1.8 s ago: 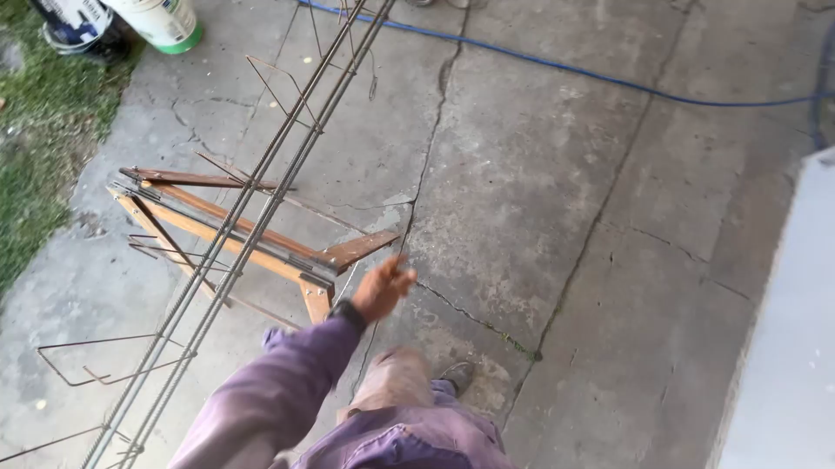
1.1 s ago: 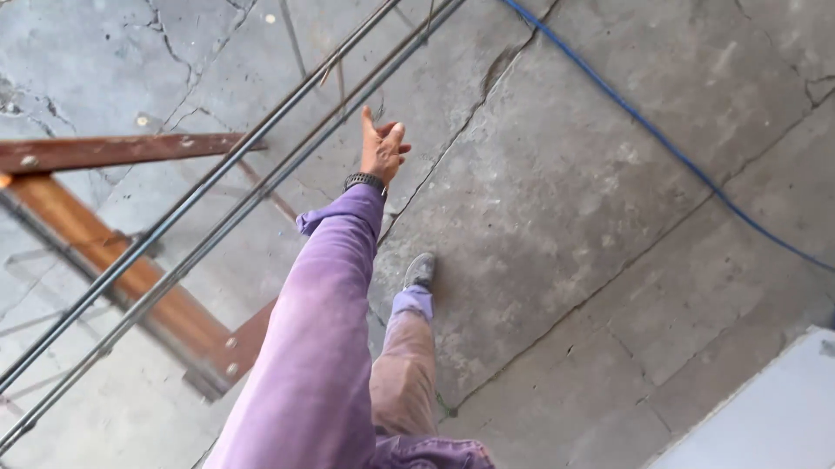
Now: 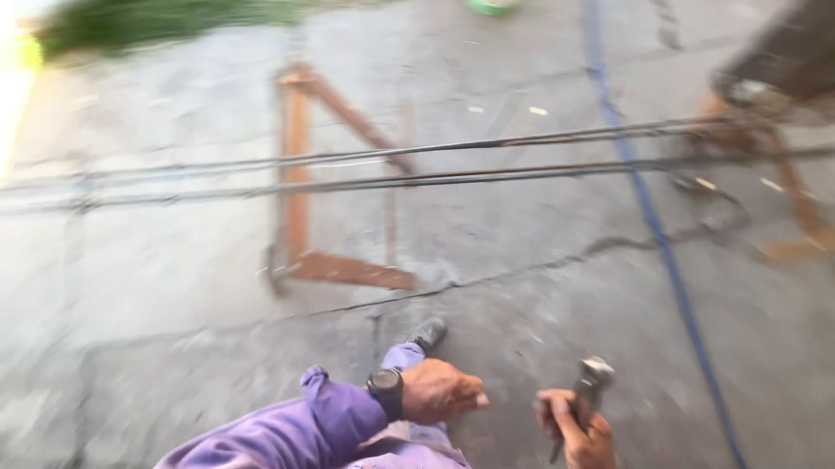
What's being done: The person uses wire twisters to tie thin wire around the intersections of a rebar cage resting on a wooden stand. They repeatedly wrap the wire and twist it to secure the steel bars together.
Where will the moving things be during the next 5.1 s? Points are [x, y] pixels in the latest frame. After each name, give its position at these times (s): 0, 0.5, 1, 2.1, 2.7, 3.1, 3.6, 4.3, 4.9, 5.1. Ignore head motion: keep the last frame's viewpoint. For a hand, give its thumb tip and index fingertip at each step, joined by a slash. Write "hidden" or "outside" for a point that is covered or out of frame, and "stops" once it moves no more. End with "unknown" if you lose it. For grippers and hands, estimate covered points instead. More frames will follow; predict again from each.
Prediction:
steel wire-twisting pincers: [586, 397] [386, 412] outside outside outside outside outside outside outside outside
thin tie wire: hidden hidden hidden outside outside outside outside [35, 45] [78, 168] [102, 186]
left hand: [482, 405]/[462, 399] outside outside outside outside outside outside [22, 27]/[37, 26] [82, 150]/[90, 161] [109, 172]/[113, 183]
right hand: [558, 400]/[542, 401] [375, 433]/[370, 446] outside outside outside outside outside outside outside outside

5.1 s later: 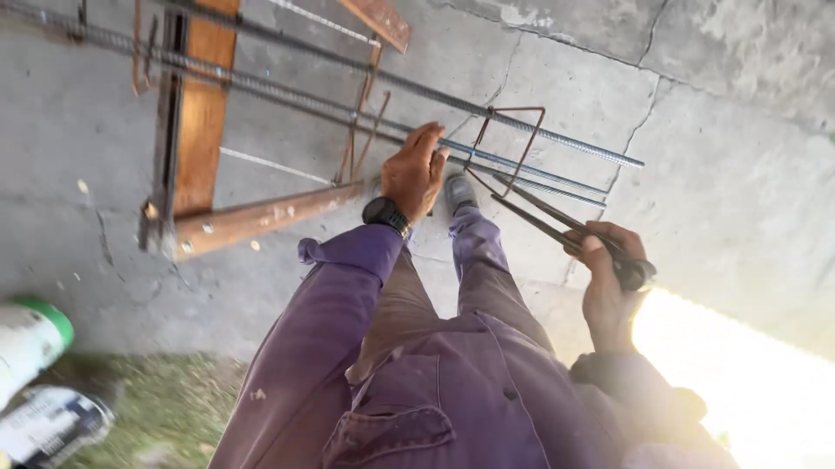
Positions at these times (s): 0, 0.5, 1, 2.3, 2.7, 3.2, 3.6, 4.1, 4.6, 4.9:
steel wire-twisting pincers: [577, 238] [525, 191] [501, 173] [505, 176] [504, 172] [497, 169] [494, 170] stops
thin tie wire: [457, 130] [464, 130] [483, 143] hidden [432, 200] [495, 194] [496, 193] [504, 202] [490, 209] [489, 199]
long ribbed steel rebar rod: [300, 102] [300, 108] [304, 112] [315, 114] [319, 115] [328, 119] [331, 120] stops
left hand: [443, 151]/[442, 133] [454, 150]/[445, 144] [465, 172]/[453, 165] [475, 218]/[466, 188] [404, 226]/[412, 219] [491, 208]/[504, 191] [490, 202]/[497, 187] [492, 199]/[496, 191] [487, 202]/[487, 197] [493, 210]/[491, 195]
right hand: [589, 237]/[591, 223] [514, 202]/[532, 182] [505, 200]/[502, 191] [501, 197]/[503, 201] [501, 194]/[502, 198] [498, 195]/[498, 202] [494, 201]/[510, 184] [514, 195]/[505, 200] [493, 214]/[507, 192] [498, 211]/[508, 190]

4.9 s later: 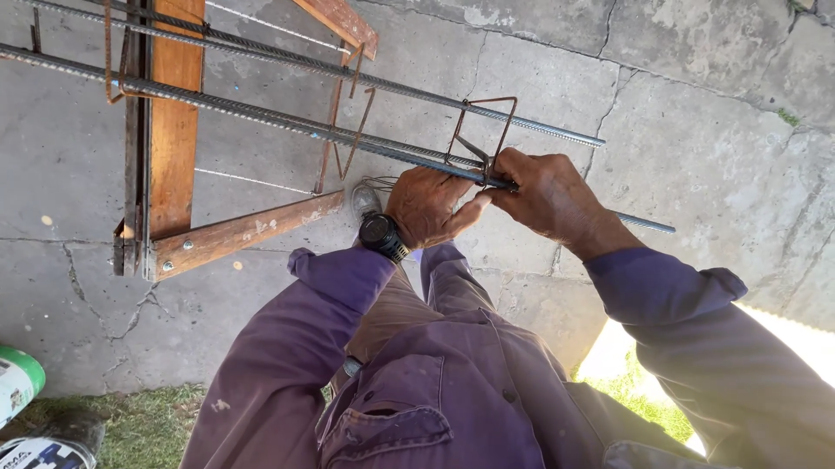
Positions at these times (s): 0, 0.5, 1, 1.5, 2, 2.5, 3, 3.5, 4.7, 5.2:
steel wire-twisting pincers: [478, 154] [475, 150] [478, 147] [483, 153] [481, 154] [499, 169] hidden hidden [663, 302] [486, 290]
thin tie wire: [480, 185] [488, 177] [491, 172] [490, 178] [472, 196] [484, 184] [480, 186] [499, 194] [419, 248] [413, 243]
long ribbed steel rebar rod: [313, 129] [302, 124] [299, 121] [309, 124] [308, 125] [299, 122] [310, 126] [342, 129] [324, 122] [324, 122]
left hand: [486, 195]/[482, 181] [485, 180]/[473, 179] [488, 185]/[481, 171] [481, 190]/[482, 178] [469, 211]/[470, 180] [498, 230]/[480, 204] [480, 212]/[465, 209] [488, 208]/[502, 199] [474, 193]/[489, 189] [466, 196]/[482, 190]
right hand: [490, 197]/[498, 175] [498, 183]/[474, 191] [502, 154]/[492, 147] [501, 176]/[504, 174] [483, 187]/[495, 188] [479, 181]/[494, 185] [495, 184]/[503, 194] [506, 176]/[514, 183] [694, 306]/[702, 276] [479, 288]/[464, 275]

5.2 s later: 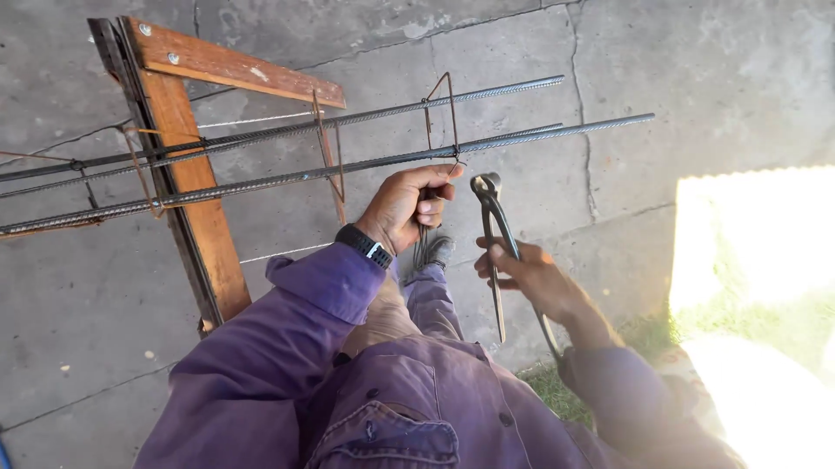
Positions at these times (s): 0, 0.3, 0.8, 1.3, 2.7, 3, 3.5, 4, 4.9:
steel wire-twisting pincers: [502, 248] [484, 245] [481, 242] [482, 243] [454, 235] [453, 230] [474, 219] [475, 229] [468, 227]
thin tie wire: [423, 234] [423, 235] [425, 237] [418, 237] [458, 181] [458, 207] [481, 194] [475, 197] [458, 208]
left hand: [448, 177]/[460, 166] [446, 178]/[461, 168] [448, 178]/[460, 169] [445, 178]/[454, 172] [462, 120]/[462, 153] [455, 126]/[459, 143] [519, 215]/[505, 222] [510, 226]/[498, 232] [503, 232]/[473, 252]
right hand: [492, 247]/[479, 244] [473, 236]/[457, 246] [466, 225]/[455, 242] [486, 285]/[475, 296] [454, 297]/[458, 293] [455, 298]/[458, 292] [478, 293]/[495, 292] [463, 316]/[476, 318] [461, 322]/[489, 330]

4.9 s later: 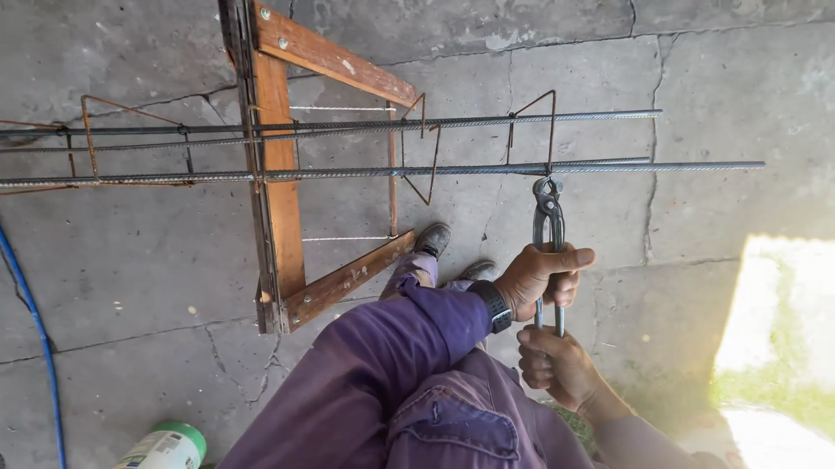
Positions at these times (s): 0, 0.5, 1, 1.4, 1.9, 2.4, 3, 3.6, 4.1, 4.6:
steel wire-twisting pincers: [549, 245] [545, 229] [540, 246] [548, 235] [516, 287] [386, 348] [91, 453] outside outside outside
thin tie wire: [548, 224] [532, 217] [537, 229] [467, 258] [394, 289] [332, 316] outside outside outside outside
left hand: [593, 256]/[556, 270] [608, 244]/[562, 249] [558, 248]/[542, 269] [595, 248]/[567, 259] [508, 247]/[511, 277] [326, 328]/[354, 326] outside outside outside outside
right hand: [519, 339]/[548, 352] [556, 318]/[556, 329] [517, 326]/[532, 350] [521, 318]/[545, 321] [534, 342]/[550, 352] [415, 395]/[412, 382] [53, 437]/[50, 427] outside outside outside

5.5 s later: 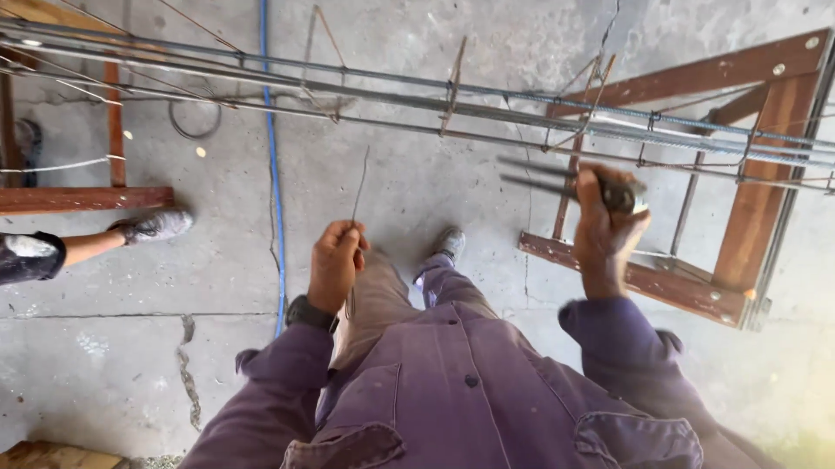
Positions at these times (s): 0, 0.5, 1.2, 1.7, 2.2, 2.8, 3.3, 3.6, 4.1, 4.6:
steel wire-twisting pincers: [584, 185] [506, 147] [457, 128] [458, 130] [468, 128] [457, 130] [458, 132] [466, 128] stops
thin tie wire: [360, 193] [388, 151] [415, 66] [429, 65] [437, 61] [410, 111] [444, 111] [459, 90] [465, 85] [464, 84]
long ribbed steel rebar rod: [417, 104] [417, 104] [370, 99] [374, 100] [392, 103] [367, 101] [371, 101] stops
left hand: [356, 233]/[364, 230] [382, 181]/[391, 186] [451, 122]/[437, 104] [461, 116]/[451, 106] [456, 118]/[451, 108] [402, 154]/[411, 138] [429, 145]/[436, 124] [449, 127]/[461, 123] [454, 122]/[458, 121] [453, 119]/[458, 124]
right hand: [584, 170]/[582, 172] [495, 152]/[509, 141] [454, 78]/[465, 120] [454, 97]/[462, 120] [453, 98]/[464, 123] [451, 98]/[458, 126] [449, 95]/[457, 122] [454, 101]/[463, 125] [455, 97]/[463, 121] [452, 94]/[460, 119]

